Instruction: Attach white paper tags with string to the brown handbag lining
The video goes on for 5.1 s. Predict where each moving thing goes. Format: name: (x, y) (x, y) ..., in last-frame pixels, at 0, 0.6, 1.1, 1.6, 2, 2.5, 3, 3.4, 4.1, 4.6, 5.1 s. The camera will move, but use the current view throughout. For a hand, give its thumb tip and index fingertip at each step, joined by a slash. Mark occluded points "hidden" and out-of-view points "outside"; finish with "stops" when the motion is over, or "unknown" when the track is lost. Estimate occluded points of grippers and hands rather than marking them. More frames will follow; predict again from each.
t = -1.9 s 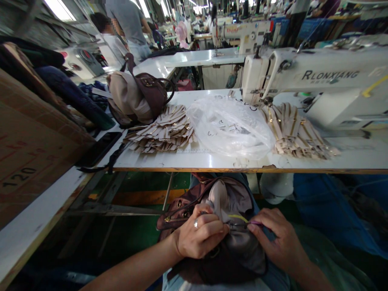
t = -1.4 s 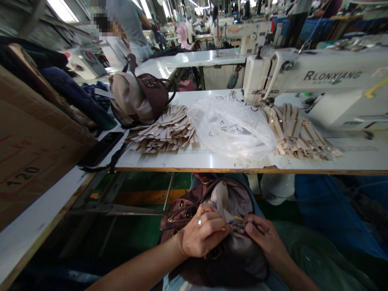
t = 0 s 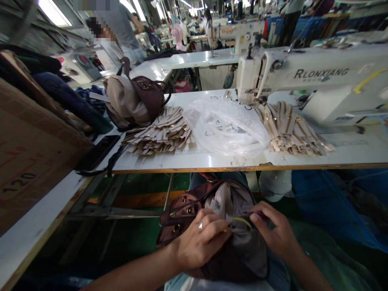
pink thread snips: (255, 217) (249, 224) (252, 223) (252, 222) (257, 220) (250, 220) (252, 221) stops
left hand: (226, 232)/(231, 231) (227, 233)/(231, 234) (228, 232)/(230, 232) (227, 229)/(228, 227) (223, 224)/(231, 221) stops
right hand: (249, 218)/(248, 216) (250, 226)/(249, 228) (245, 222)/(247, 234) (250, 224)/(251, 227) (257, 224)/(259, 224) (251, 222)/(252, 224) (248, 222)/(249, 229) (250, 225)/(250, 229) (252, 224)/(253, 227) stops

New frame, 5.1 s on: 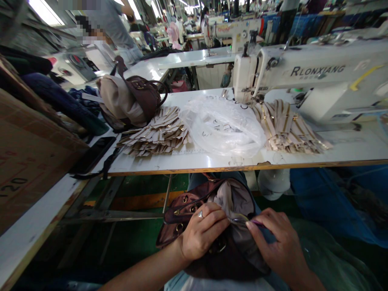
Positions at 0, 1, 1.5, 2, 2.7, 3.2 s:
brown handbag with grey lining: (217, 232) (217, 232) (217, 233) (217, 232) (210, 222) (215, 214)
pink thread snips: (252, 223) (253, 224) (254, 225) (252, 225) (247, 221) (369, 140)
left hand: (223, 227)/(232, 223) (224, 227)/(232, 223) (224, 227)/(231, 224) (223, 226)/(232, 223) (225, 222)/(233, 222) (234, 225)/(244, 221)
right hand: (251, 225)/(253, 227) (250, 224)/(250, 231) (249, 226)/(249, 231) (247, 227)/(247, 230) (247, 219)/(242, 229) (364, 149)/(358, 142)

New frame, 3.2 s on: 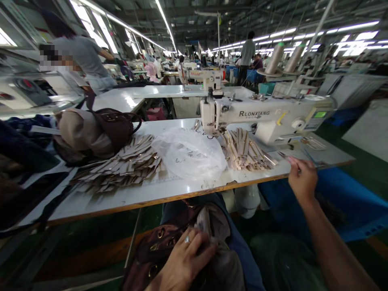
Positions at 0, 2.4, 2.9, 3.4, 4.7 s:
brown handbag with grey lining: (188, 247) hidden (119, 265) hidden outside
pink thread snips: (289, 159) (270, 155) stops

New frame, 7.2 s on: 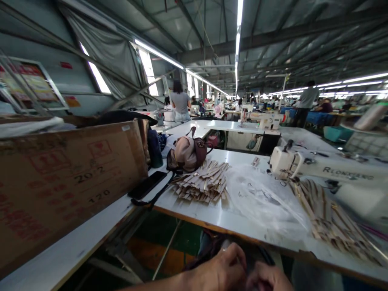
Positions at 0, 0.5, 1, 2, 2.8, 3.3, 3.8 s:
brown handbag with grey lining: (233, 252) (241, 251) (248, 249) outside outside outside outside
left hand: (241, 289)/(243, 288) (249, 268)/(251, 270) (255, 278)/(257, 274) (250, 271)/(252, 278) (256, 272)/(253, 276) (257, 272)/(251, 277) (262, 272)/(261, 271)

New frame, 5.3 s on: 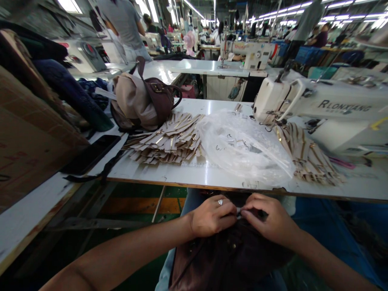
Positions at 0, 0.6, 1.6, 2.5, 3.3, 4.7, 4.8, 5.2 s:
brown handbag with grey lining: (227, 249) (224, 248) (231, 249) (230, 246) (253, 239) hidden hidden (214, 219)
left hand: (237, 220)/(235, 221) (235, 218)/(235, 216) (236, 217)/(236, 217) (238, 217)/(242, 216) (247, 213)/(248, 217) unknown
right hand: (245, 216)/(243, 215) (239, 209)/(238, 209) (246, 221)/(244, 218) (249, 219)/(246, 217) (250, 217)/(247, 214) (240, 189)/(231, 185) (248, 170)/(237, 164) (243, 147)/(244, 151)

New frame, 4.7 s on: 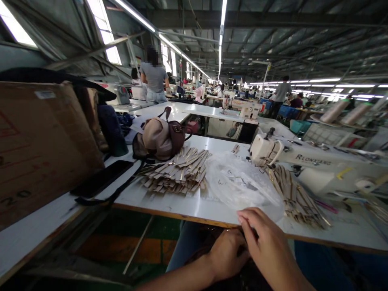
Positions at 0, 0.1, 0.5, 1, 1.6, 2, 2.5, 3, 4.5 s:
brown handbag with grey lining: hidden hidden (219, 254) (216, 248) (204, 243) stops
small white paper tag: hidden hidden hidden (241, 180) (224, 199) (221, 203) (216, 200) (211, 197) (210, 202)
right hand: (245, 220)/(237, 216) (249, 204)/(239, 198) (242, 183)/(244, 186) (242, 178)/(242, 181) (231, 199)/(229, 197) (232, 209)/(223, 208) (224, 208)/(224, 212) (232, 183)/(225, 180) (218, 205)/(221, 196)

